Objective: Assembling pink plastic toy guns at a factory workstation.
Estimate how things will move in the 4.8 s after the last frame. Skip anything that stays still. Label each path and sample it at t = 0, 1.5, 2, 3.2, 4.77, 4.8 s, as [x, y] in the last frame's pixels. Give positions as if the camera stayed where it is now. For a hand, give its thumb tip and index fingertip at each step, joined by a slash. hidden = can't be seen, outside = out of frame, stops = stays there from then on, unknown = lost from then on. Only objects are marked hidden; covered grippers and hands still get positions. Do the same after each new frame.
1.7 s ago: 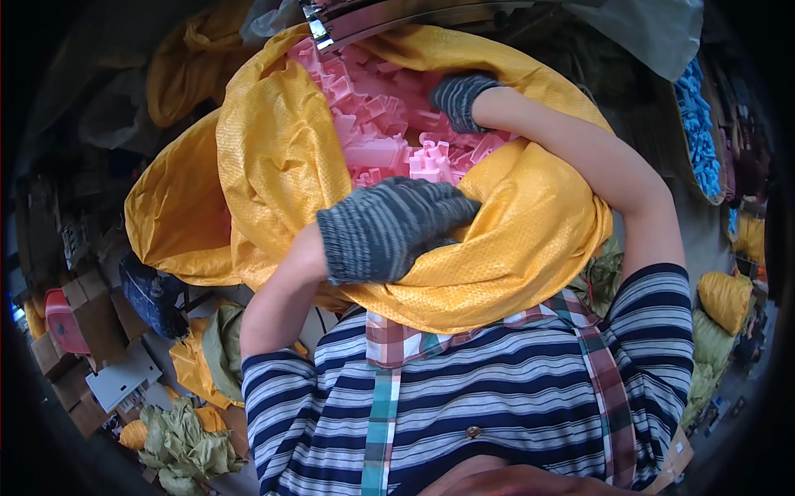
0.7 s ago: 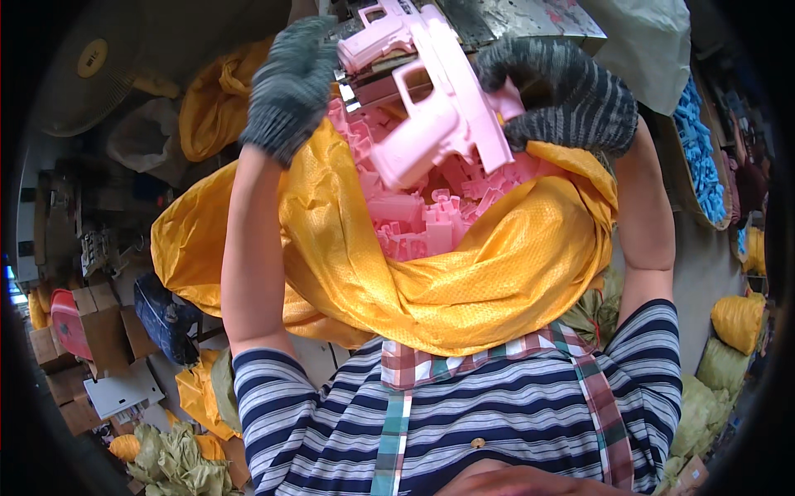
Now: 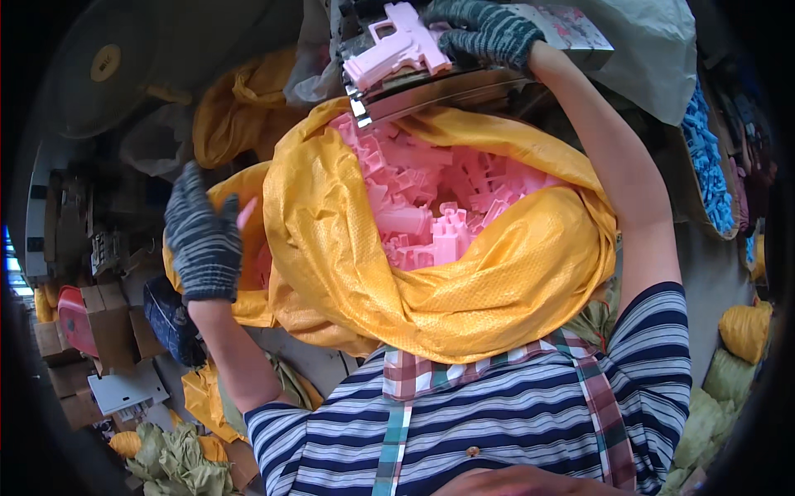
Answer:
pink toy gun: [401, 48] [374, 68] [413, 36] hidden hidden hidden
pink toy gun: hidden [418, 130] [485, 77] [404, 51] [404, 51] [407, 40]
left hand: [217, 201]/[192, 166] [396, 169]/[392, 134] [397, 65]/[385, 27] [349, 258]/[340, 239] [386, 70]/[376, 8] [382, 68]/[373, 9]
right hand: [445, 43]/[428, 20] [478, 146]/[464, 126] [534, 114]/[522, 76] [373, 171]/[378, 141] [530, 117]/[523, 83] [530, 119]/[522, 84]

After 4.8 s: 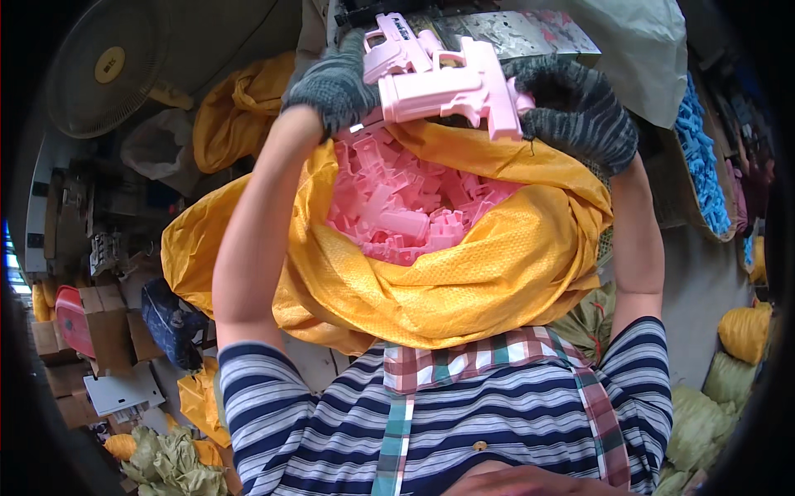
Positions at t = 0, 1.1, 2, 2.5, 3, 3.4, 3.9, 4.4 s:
pink toy gun: [400, 48] [369, 41] hidden hidden hidden hidden hidden hidden
pink toy gun: [463, 88] [449, 25] hidden hidden [405, 52] [401, 41] hidden hidden
pink toy gun: hidden hidden hidden [426, 130] [390, 155] [471, 88] [409, 58] [392, 71]
left hand: [375, 76]/[367, 17] [373, 70]/[370, 57] [391, 325]/[402, 313] [390, 254]/[383, 227] [343, 154]/[349, 133] [380, 73]/[370, 34] [243, 180]/[213, 140] [407, 280]/[432, 254]
right hand: [521, 124]/[514, 89] [511, 63]/[499, 27] [385, 203]/[356, 181] [451, 132]/[421, 89] [443, 173]/[422, 141] [518, 125]/[511, 77] [448, 54]/[431, 30] [397, 193]/[408, 172]

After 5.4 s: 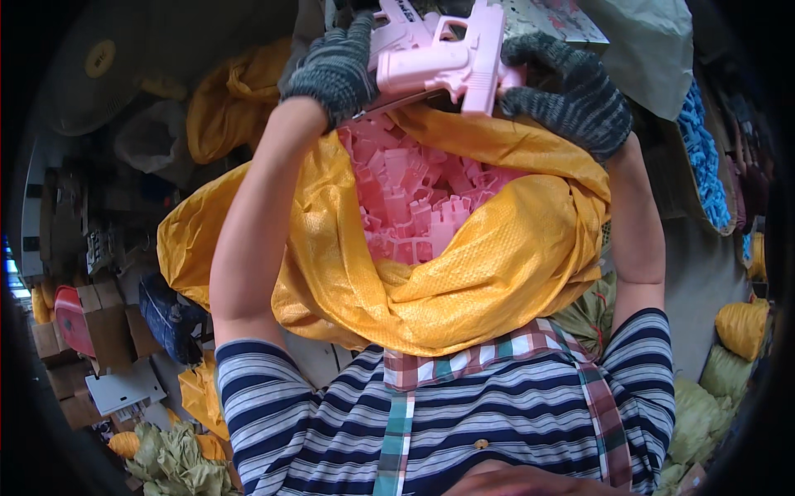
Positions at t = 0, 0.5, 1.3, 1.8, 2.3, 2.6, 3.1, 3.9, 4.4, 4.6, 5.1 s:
pink toy gun: [400, 27] [231, 146] hidden hidden hidden hidden hidden hidden hidden hidden hidden
pink toy gun: [457, 62] [406, 43] hidden hidden [370, 44] [403, 28] [241, 162] hidden hidden hidden hidden
pink toy gun: hidden hidden [438, 232] [443, 201] [411, 123] [456, 76] [403, 41] [365, 70] [365, 70] [365, 70] [364, 32]
pink toy gun: hidden hidden hidden hidden hidden hidden hidden [471, 159] [384, 147] [418, 123] [462, 60]
left hand: [377, 74]/[372, 23] [221, 158]/[181, 131] [449, 331]/[478, 303] [433, 285]/[453, 233] [373, 128]/[385, 113] [388, 45]/[371, 22] [227, 173]/[191, 139] [440, 282]/[459, 242] [347, 165]/[372, 151] [358, 103]/[363, 91] [343, 74]/[317, 33]
right hand: [514, 102]/[505, 55] [457, 48]/[437, 22] [464, 218]/[443, 197] [465, 186]/[444, 173] [479, 142]/[453, 96] [510, 101]/[501, 59] [448, 46]/[430, 19] [503, 120]/[484, 102] [466, 162]/[437, 138] [484, 150]/[471, 115] [503, 92]/[492, 41]

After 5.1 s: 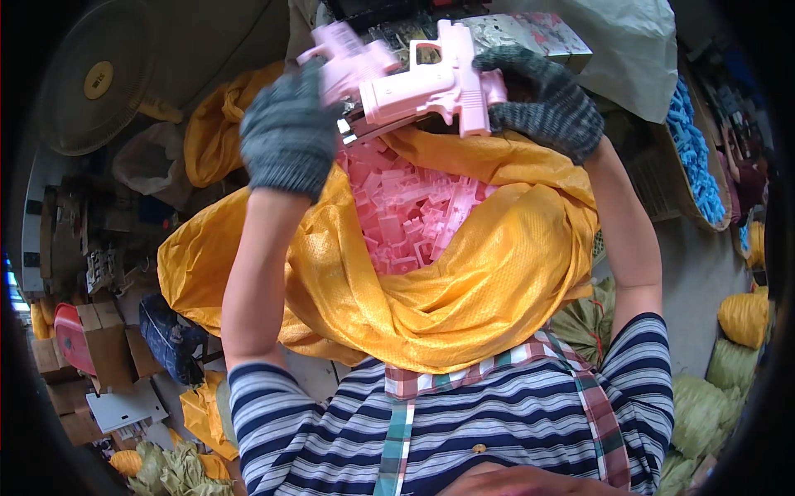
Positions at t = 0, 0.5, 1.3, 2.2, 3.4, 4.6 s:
pink toy gun: [445, 84] [367, 76] [350, 84] [350, 84] hidden hidden
pink toy gun: hidden hidden hidden [405, 116] [343, 104] [384, 49]
left hand: [330, 105]/[302, 65] [326, 220]/[305, 165] [396, 264]/[397, 228] [354, 104]/[365, 97] [417, 327]/[440, 291] [356, 90]/[344, 47]
right hand: [485, 114]/[472, 64] [431, 103]/[406, 80] [438, 221]/[416, 179] [464, 135]/[449, 107] [453, 232]/[410, 214] [501, 125]/[495, 78]

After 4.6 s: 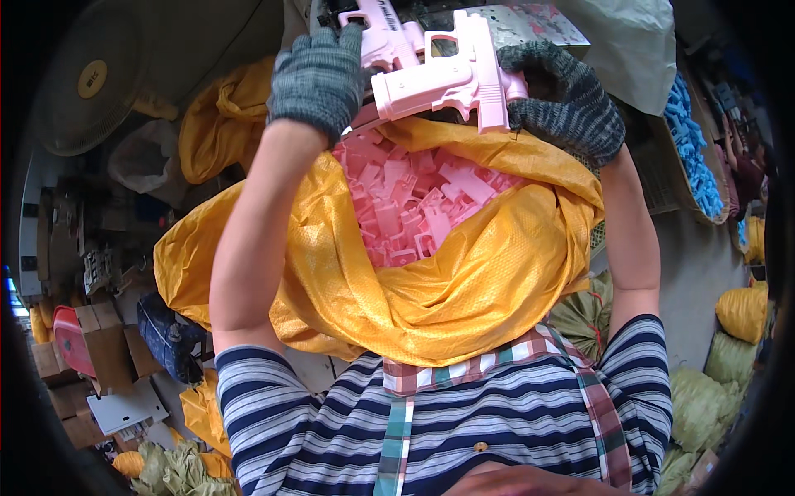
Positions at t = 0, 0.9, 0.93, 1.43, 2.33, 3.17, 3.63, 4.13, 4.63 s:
pink toy gun: [457, 78] [388, 37] [388, 37] [388, 37] [388, 37] [388, 37] [388, 37] [388, 37] [397, 41]
pink toy gun: hidden hidden hidden hidden [455, 167] [471, 182] [475, 178] [493, 186] [503, 129]
left hand: [359, 77]/[347, 34] [389, 267]/[408, 229] [388, 271]/[407, 235] [412, 216]/[416, 173] [411, 184]/[405, 184] [427, 210]/[426, 201] [429, 208]/[428, 196] [411, 218]/[404, 191] [390, 68]/[353, 27]
right hand: [506, 114]/[501, 67] [424, 192]/[413, 181] [425, 193]/[414, 182] [497, 203]/[482, 173] [514, 186]/[480, 147] [507, 165]/[481, 136] [534, 198]/[512, 168] [528, 218]/[510, 181] [546, 176]/[542, 115]

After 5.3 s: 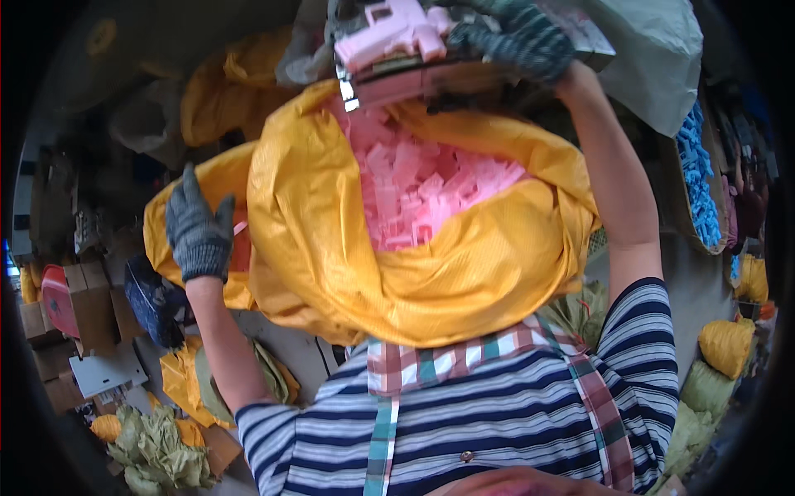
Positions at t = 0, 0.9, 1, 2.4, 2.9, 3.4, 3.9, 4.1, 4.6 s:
pink toy gun: [394, 32] [399, 22] [399, 22] [399, 22] [397, 12] hidden hidden hidden hidden
pink toy gun: hidden hidden hidden [420, 129] [460, 72] [391, 31] [352, 52] stops
left hand: [225, 193]/[190, 158] [455, 240]/[453, 204] [456, 235]/[453, 196] [388, 166]/[380, 104] [370, 56]/[354, 10] [232, 196]/[196, 157] [440, 325]/[475, 288] [436, 334]/[472, 301] [409, 216]/[401, 182]
right hand: [470, 35]/[450, 10] [456, 148]/[444, 137] [460, 142]/[449, 133] [494, 183]/[487, 97] [515, 124]/[514, 61] [450, 25]/outside [502, 186]/[501, 160] [482, 184]/[468, 140] [448, 178]/[397, 149]

